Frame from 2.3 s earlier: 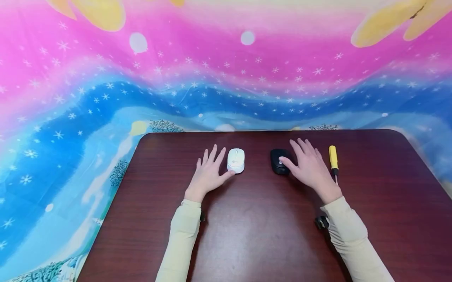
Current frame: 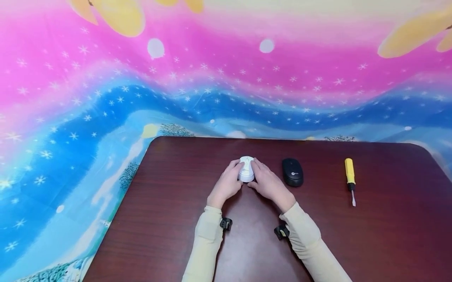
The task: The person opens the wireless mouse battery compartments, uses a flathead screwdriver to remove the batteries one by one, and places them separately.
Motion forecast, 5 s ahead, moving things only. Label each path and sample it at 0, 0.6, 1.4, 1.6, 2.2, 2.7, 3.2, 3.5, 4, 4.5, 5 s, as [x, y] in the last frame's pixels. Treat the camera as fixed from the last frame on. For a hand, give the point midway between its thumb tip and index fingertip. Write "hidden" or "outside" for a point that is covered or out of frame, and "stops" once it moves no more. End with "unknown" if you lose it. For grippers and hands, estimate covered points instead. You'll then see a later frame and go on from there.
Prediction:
white wireless mouse: [246, 169] [247, 170] [245, 167] [246, 166] [255, 166] [258, 164] [259, 166] [260, 166] stops
white battery cover: hidden hidden hidden hidden [254, 154] [259, 151] [260, 152] [261, 153] [263, 153] [268, 151] [278, 147]
left hand: [244, 171] [245, 171] [246, 166] [248, 164] [254, 157] [255, 154] [257, 156] [259, 156] stops
right hand: [253, 172] [253, 172] [250, 170] [252, 164] [258, 155] [261, 152] [263, 152] [264, 153] [265, 153] [272, 151] [283, 146]

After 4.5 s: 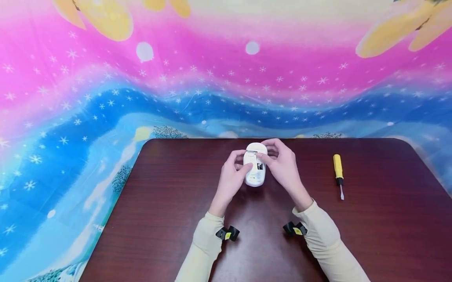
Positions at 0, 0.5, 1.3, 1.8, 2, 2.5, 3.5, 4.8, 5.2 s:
white battery cover: [258, 150] [268, 145] [263, 164] [262, 172] [262, 173] [261, 176] hidden hidden hidden
yellow-handled screwdriver: [339, 174] [339, 174] [339, 174] [339, 174] [339, 174] [339, 174] [338, 174] [338, 165] [339, 146]
right hand: [262, 149] [273, 144] [266, 162] [264, 170] [264, 171] [267, 168] [342, 160] [342, 162] [341, 143]

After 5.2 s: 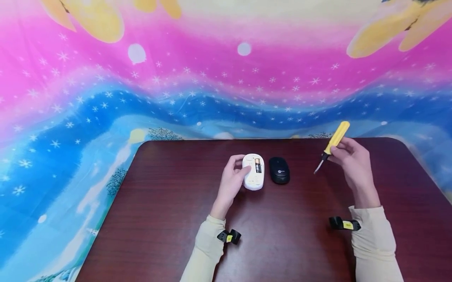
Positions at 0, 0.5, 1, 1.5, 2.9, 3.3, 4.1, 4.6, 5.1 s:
yellow-handled screwdriver: [333, 146] [328, 134] [305, 134] [283, 135] [275, 135] [284, 135] [302, 142] [318, 153] [324, 165]
right hand: [335, 143] [330, 133] [305, 131] [281, 134] [273, 136] [284, 133] [302, 139] [321, 149] [328, 160]

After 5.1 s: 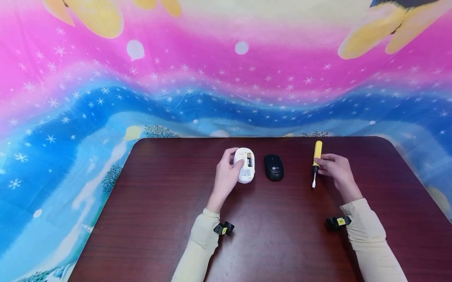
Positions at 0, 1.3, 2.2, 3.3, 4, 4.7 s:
yellow-handled screwdriver: [316, 161] [315, 171] stops
right hand: [320, 158] [302, 148] [255, 157] [255, 157] [253, 157] [250, 156]

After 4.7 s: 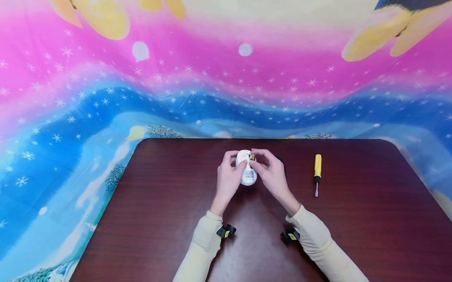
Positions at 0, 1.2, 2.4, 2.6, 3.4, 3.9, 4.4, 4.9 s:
white wireless mouse: [246, 168] [232, 168] [229, 175] [229, 175] stops
black and gold battery: [252, 160] [248, 167] [243, 180] stops
left hand: [245, 157] [232, 161] [226, 166] [225, 166] [233, 159] [253, 159] [270, 166] [277, 171]
right hand: [253, 157] [249, 160] [242, 175] [243, 176] [253, 166] [276, 160] [287, 165] [289, 168]

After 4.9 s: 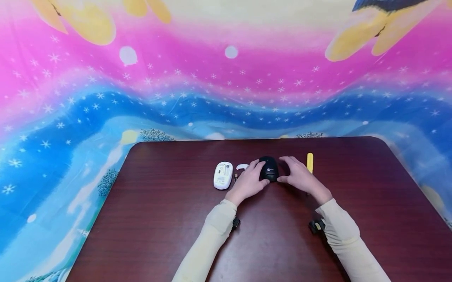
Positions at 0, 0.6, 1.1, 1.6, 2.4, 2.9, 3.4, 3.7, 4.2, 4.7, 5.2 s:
black battery cover: hidden hidden hidden hidden [270, 156] [267, 158] [265, 158] [265, 158] [265, 158] [270, 155] [280, 150]
left hand: [269, 171] [271, 171] [269, 170] [268, 169] [268, 159] [263, 159] stops
right hand: [281, 167] [278, 171] [275, 170] [273, 170] [273, 155] [268, 159] [267, 159] [267, 159] [267, 159] [272, 153] [282, 148]

